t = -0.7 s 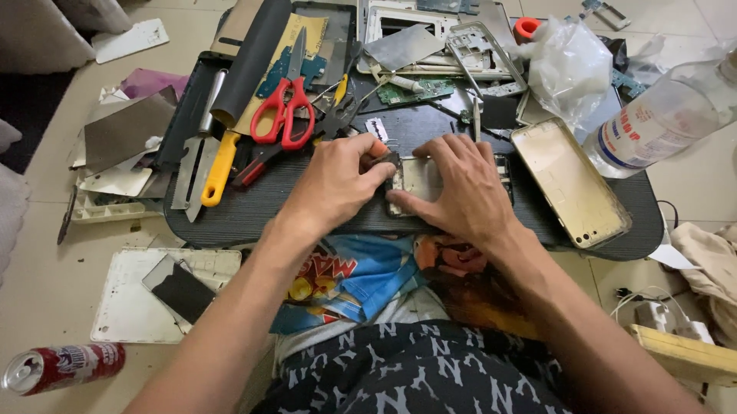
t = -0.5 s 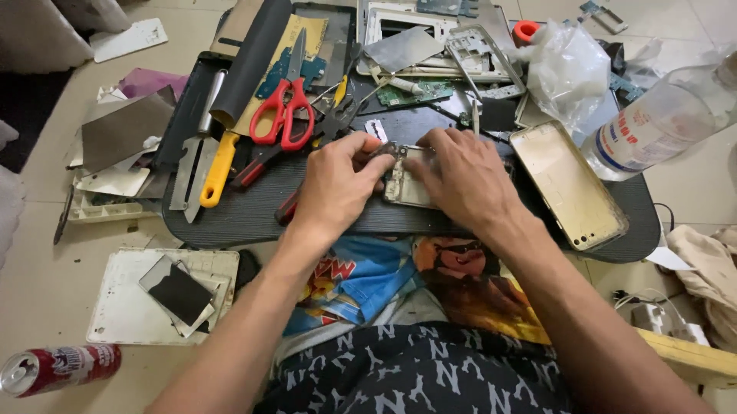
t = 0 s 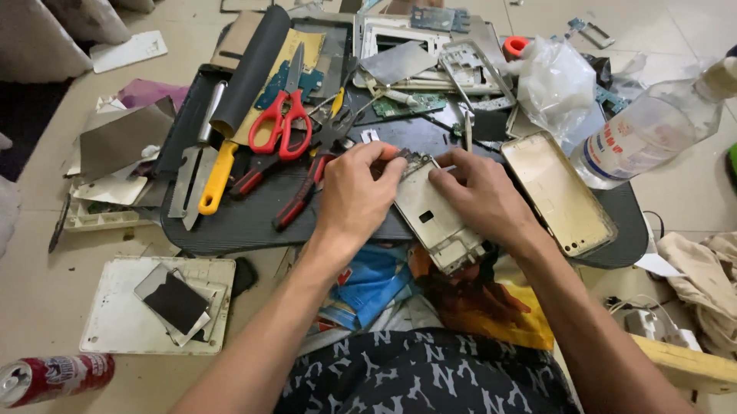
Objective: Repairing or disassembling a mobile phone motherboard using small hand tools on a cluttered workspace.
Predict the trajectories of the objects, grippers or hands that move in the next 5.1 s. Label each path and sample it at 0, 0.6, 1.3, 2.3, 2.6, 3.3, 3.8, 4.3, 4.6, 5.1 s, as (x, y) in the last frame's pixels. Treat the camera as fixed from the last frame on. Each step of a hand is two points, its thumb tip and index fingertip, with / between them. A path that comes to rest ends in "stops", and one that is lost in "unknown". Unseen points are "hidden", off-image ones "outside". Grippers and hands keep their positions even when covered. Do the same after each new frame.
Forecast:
right hand: (435, 176)/(434, 168) (430, 178)/(419, 166) (432, 179)/(422, 169) (431, 179)/(422, 170) (431, 182)/(420, 172) (435, 175)/(432, 170) (422, 174)/(417, 167) (424, 172)/(422, 179) (432, 164)/(429, 159) (466, 143)/(476, 130)

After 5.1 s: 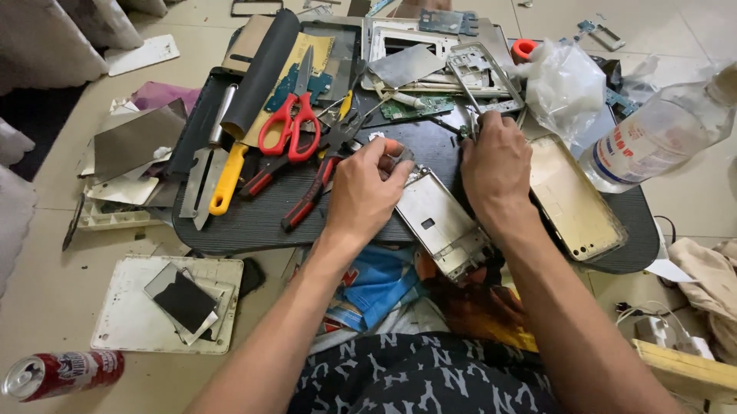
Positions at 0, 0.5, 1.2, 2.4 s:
metal tweezers: (474, 127) (455, 141) (450, 139) (445, 141)
right hand: (471, 145)/(482, 132) (455, 150)/(459, 147) (444, 137)/(438, 142) (437, 142)/(434, 158)

